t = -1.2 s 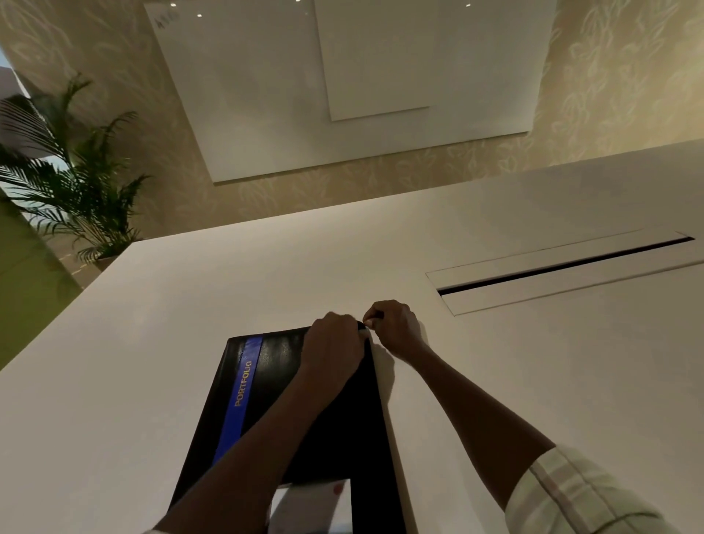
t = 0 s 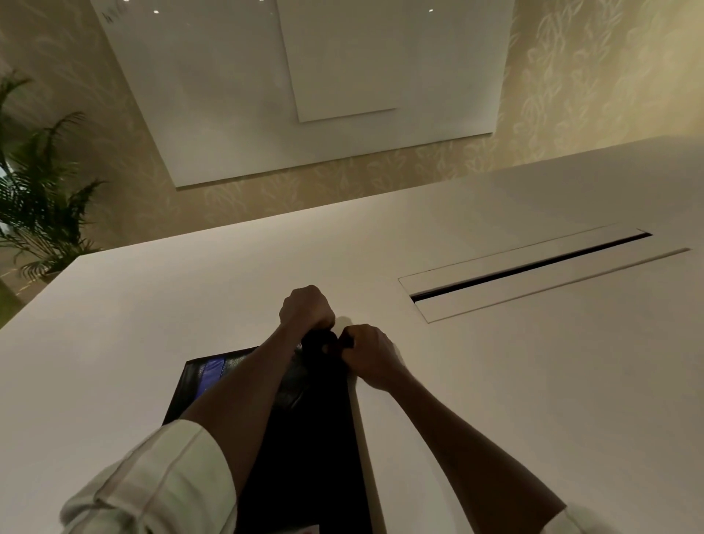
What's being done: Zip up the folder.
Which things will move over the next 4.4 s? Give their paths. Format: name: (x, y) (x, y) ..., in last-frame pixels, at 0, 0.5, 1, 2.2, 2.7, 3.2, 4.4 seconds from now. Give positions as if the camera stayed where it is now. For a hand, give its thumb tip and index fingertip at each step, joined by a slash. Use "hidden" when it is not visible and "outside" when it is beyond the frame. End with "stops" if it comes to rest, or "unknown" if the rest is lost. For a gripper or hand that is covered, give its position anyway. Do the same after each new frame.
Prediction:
black zippered portfolio folder with blue stripe: (269, 473) (268, 475) (268, 477) (268, 473) (268, 471) (269, 472) (255, 479)
left hand: (324, 324)/(319, 319) (320, 326)/(303, 323) (329, 332)/(318, 326) (286, 338)/(269, 336) (285, 332)/(276, 333) (299, 334)/(291, 337) (209, 348)/(204, 350)
right hand: (330, 344)/(347, 352) (327, 346)/(341, 352) (330, 353)/(345, 354) (317, 352)/(343, 353) stops

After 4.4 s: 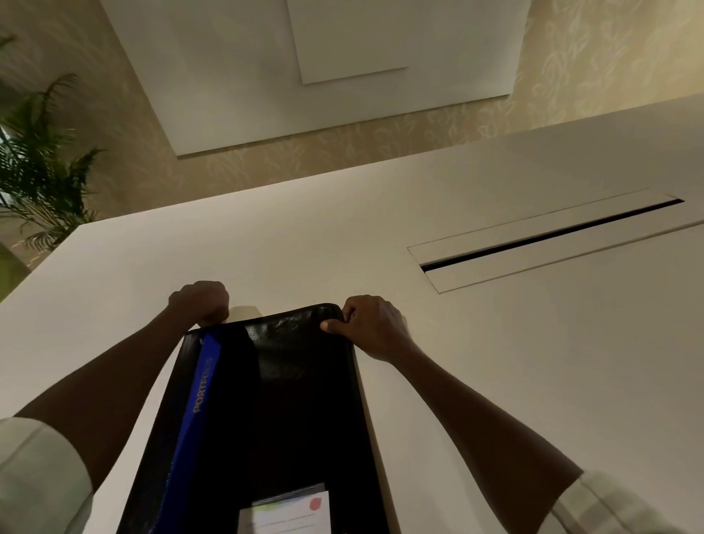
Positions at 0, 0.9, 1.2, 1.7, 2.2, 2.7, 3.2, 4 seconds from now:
black zippered portfolio folder with blue stripe: (262, 446) (269, 440) (270, 440) (257, 478) (239, 500) (182, 530) outside outside
left hand: (212, 317)/(207, 319) (190, 323)/(187, 336) (184, 373)/(180, 381) (169, 473)/(150, 478) outside outside outside outside
right hand: (322, 321)/(353, 325) (321, 322)/(350, 326) (326, 352)/(348, 337) (340, 459)/(369, 450) (345, 506)/(380, 505) (297, 533)/(327, 522) outside outside

